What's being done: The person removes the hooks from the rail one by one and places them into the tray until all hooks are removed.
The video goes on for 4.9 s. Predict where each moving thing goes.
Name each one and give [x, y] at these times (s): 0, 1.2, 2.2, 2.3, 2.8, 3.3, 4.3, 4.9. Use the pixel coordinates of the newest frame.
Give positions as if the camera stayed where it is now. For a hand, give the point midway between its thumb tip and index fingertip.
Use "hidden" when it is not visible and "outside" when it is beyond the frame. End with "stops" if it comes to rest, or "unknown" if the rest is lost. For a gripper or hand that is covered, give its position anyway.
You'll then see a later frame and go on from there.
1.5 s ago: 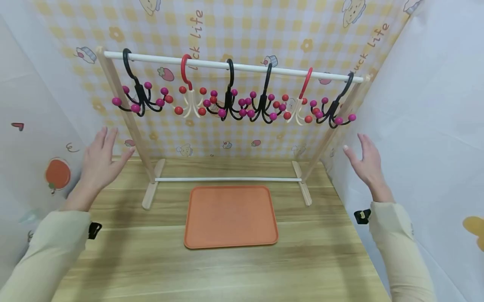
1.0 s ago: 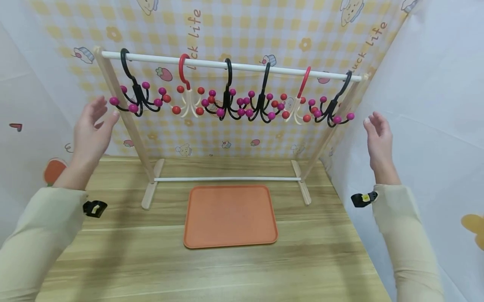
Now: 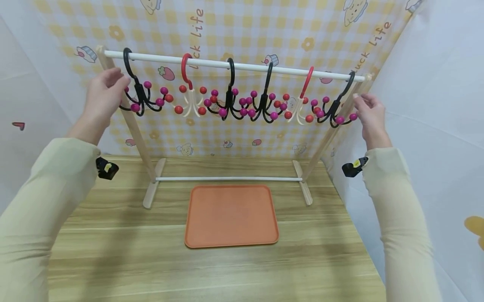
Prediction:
black multi-prong hook with magenta balls: [141, 93] [141, 93] [135, 90] [136, 92] [141, 115] [157, 137] [188, 167] [201, 181]
left hand: [117, 68] [130, 57] [117, 44] [117, 48] [129, 78] [149, 109] [185, 149] [197, 166]

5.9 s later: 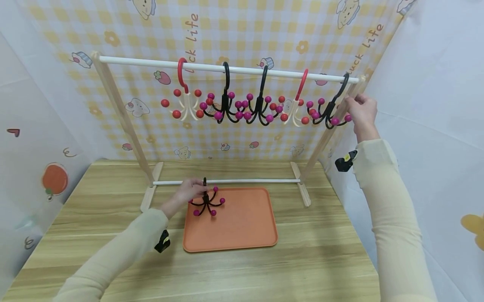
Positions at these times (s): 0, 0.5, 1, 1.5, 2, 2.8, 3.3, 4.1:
left hand: [203, 189] [202, 188] [197, 183] [196, 170] [200, 157] [192, 123] [183, 92] [172, 80]

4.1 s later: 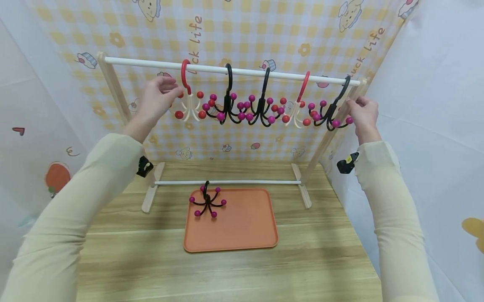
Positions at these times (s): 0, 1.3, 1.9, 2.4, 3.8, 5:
red and cream multi-prong hook: [189, 101] [189, 102] [180, 92] [172, 98] [186, 141] [230, 168]
left hand: [175, 81] [185, 69] [176, 56] [165, 64] [182, 114] [228, 146]

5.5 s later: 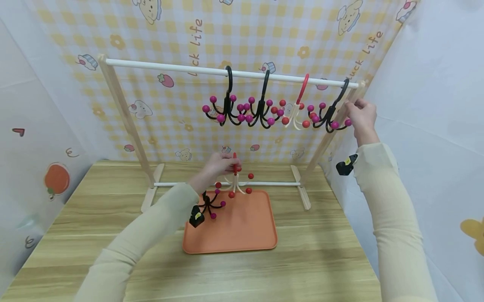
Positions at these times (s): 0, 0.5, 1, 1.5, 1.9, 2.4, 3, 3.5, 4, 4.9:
red and cream multi-prong hook: [235, 181] [238, 189] [238, 199] [235, 203] stops
left hand: [236, 161] [240, 174] [240, 185] [237, 190] [235, 190] [235, 191] [233, 189] [231, 177] [235, 162] [234, 124]

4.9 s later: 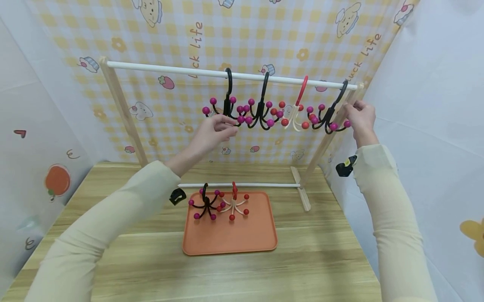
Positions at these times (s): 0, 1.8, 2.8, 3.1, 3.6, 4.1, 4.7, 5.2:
black multi-prong hook with magenta balls: [227, 107] [227, 107] [223, 106] [219, 102] [213, 102] [213, 113] [224, 140] [238, 159]
left hand: [233, 125] [228, 84] [224, 78] [220, 72] [212, 70] [215, 81] [224, 113] [241, 136]

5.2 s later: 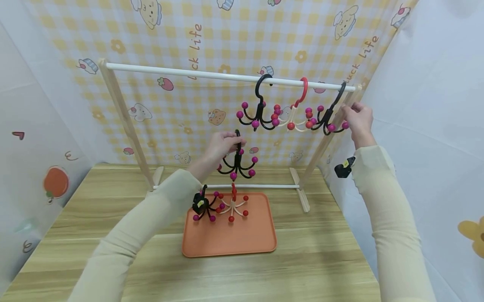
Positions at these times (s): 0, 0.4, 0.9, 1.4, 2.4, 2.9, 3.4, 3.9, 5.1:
black multi-prong hook with magenta balls: [237, 160] [249, 171] [259, 185] [260, 197] [258, 201] [255, 202] stops
left hand: [240, 138] [251, 151] [262, 168] [264, 182] [261, 189] [259, 191] [257, 193] [252, 184] [205, 140]

